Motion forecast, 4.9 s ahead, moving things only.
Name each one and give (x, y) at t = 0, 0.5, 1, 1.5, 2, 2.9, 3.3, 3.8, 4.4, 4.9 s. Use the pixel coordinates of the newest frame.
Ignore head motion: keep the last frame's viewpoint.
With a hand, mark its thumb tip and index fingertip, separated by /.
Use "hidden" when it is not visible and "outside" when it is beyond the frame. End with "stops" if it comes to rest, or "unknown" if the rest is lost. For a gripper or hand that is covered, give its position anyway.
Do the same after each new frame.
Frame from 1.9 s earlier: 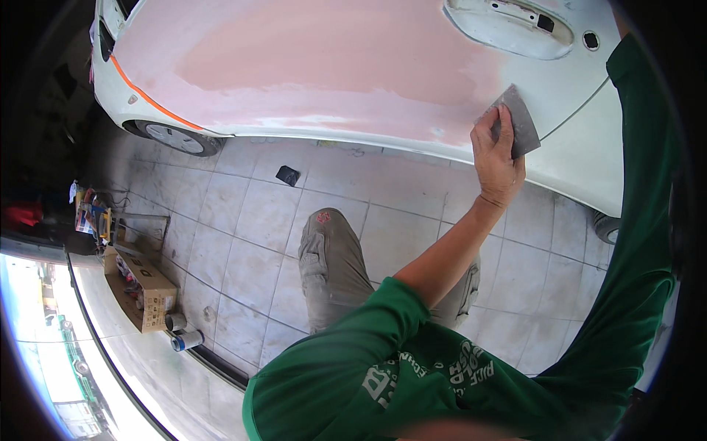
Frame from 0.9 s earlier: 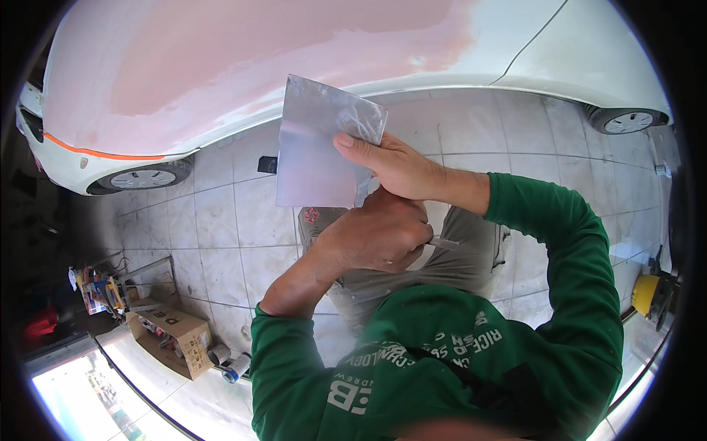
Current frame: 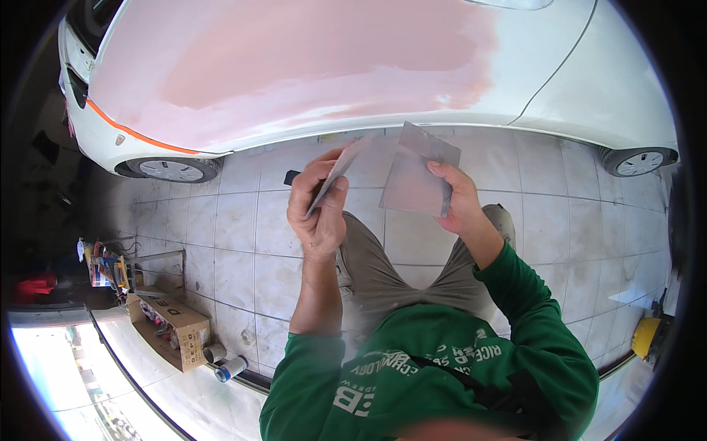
small gray metal putty spreader: (336, 174) (288, 154) (180, 112) (422, 38) (482, 182) (217, 114) (208, 126) (312, 78) (508, 74) (214, 136)
large metal plate with pink body filler: (421, 171) (469, 137) (512, 176) (542, 205) (521, 174) outside outside outside outside outside
left hand: (346, 179)/(336, 158) (287, 172)/(288, 152) (181, 115)/(179, 110) (433, 58)/(405, 25) (460, 198)/(492, 177) (231, 118)/(225, 114) (227, 125)/(223, 120) (335, 96)/(297, 75) (510, 99)/(491, 66) (225, 133)/(219, 129)
right hand: (438, 160)/(420, 152) (496, 125)/(458, 110) (539, 163)/(508, 145) (568, 198)/(542, 175) (536, 174)/(518, 160) unknown

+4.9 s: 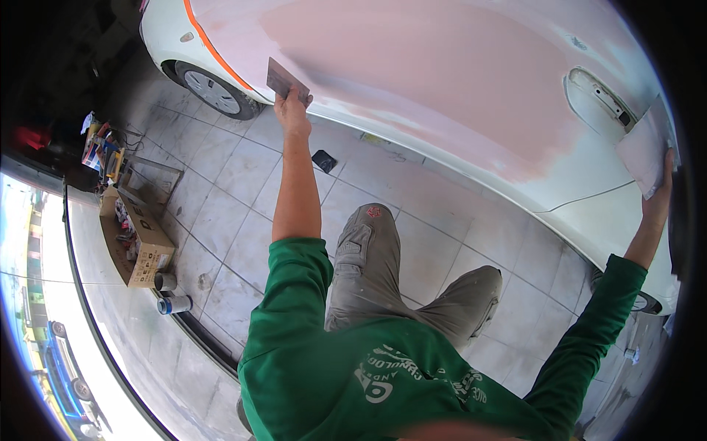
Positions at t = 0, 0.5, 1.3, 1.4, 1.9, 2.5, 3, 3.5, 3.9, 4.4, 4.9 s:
small gray metal putty spreader: (286, 82) (418, 91) (517, 173) (440, 123) (257, 44) (387, 47) (594, 182) (518, 203) (292, 60) (271, 13) (522, 59)
large metal plate with pink body filler: (646, 148) (645, 142) (636, 137) (642, 138) (648, 148) (650, 146) (641, 131) (526, 196) (633, 186) (651, 157) (649, 152)
left hand: (298, 84)/(294, 78) (429, 115)/(408, 86) (519, 182)/(518, 161) (447, 138)/(444, 123) (265, 47)/(260, 41) (387, 68)/(379, 39) (574, 194)/(588, 169) (501, 210)/(526, 182) (296, 70)/(287, 48) (294, 23)/(281, 2) (515, 90)/(514, 35)

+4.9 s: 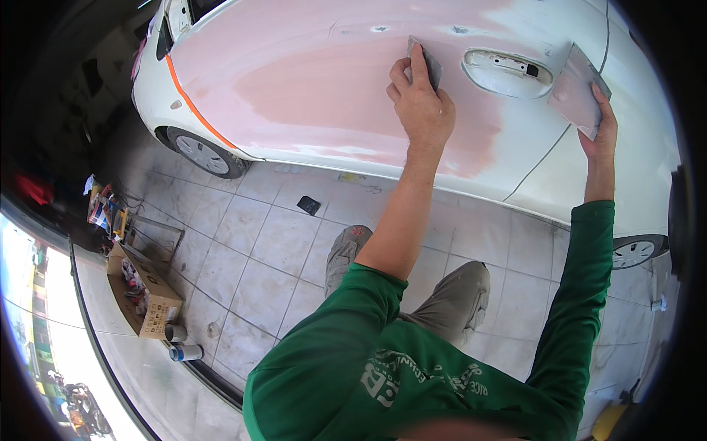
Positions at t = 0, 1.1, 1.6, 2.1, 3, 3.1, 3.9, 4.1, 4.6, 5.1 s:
small gray metal putty spreader: (426, 66) (301, 141) (241, 93) (485, 109) (265, 144) (257, 140) (489, 142) (531, 159) (463, 262) (442, 257)
large metal plate with pink body filler: (579, 90) (588, 163) (596, 93) (581, 82) (535, 233) (539, 237) (559, 298) (564, 301) (526, 255) (425, 228)
left hand: (430, 94)/(414, 50) (296, 155)/(290, 136) (252, 94)/(244, 85) (491, 127)/(473, 90) (271, 148)/(266, 141) (262, 143)/(257, 137) (492, 158)/(479, 127) (527, 175)/(524, 145) (458, 267)/(472, 258) (411, 284)/(409, 284)
right hand: (595, 83)/(586, 78) (592, 157)/(581, 140) (611, 89)/(604, 79) (597, 79)/(592, 73) (548, 231)/(538, 221) (551, 235)/(541, 226) (574, 293)/(568, 282) (573, 301)/(568, 290) (539, 253)/(531, 240) (439, 213)/(423, 212)

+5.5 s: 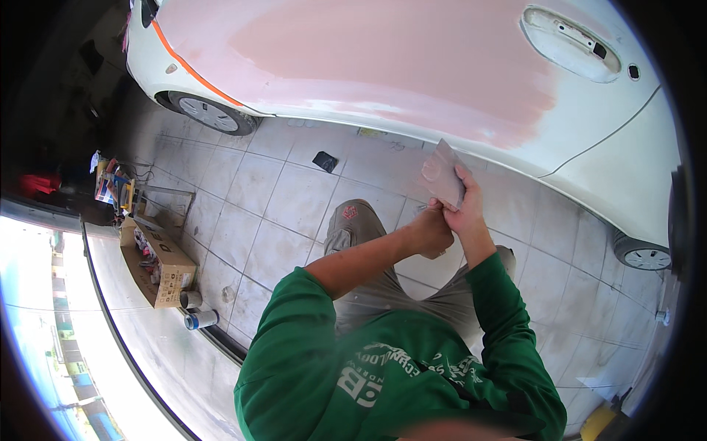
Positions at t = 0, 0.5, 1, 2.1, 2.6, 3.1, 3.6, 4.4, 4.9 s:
small gray metal putty spreader: (452, 232) (424, 223) (282, 98) (446, 217) (412, 199) (393, 195) (438, 173) hidden hidden
large metal plate with pink body filler: (442, 176) (485, 175) (546, 205) (478, 192) (495, 220) (538, 179) (498, 125) hidden hidden
left hand: (430, 246)/(429, 243) (412, 222)/(428, 219) (280, 91)/(280, 87) (441, 232)/(469, 213) (403, 210)/(425, 189) (390, 193)/(401, 182) (419, 178)/(455, 169) unknown
right hand: (459, 169)/(445, 164) (510, 165)/(487, 151) (571, 204)/(554, 182) (492, 193)/(476, 181) (508, 220)/(493, 207) (558, 186)/(552, 170) (506, 125)/(493, 120) unknown

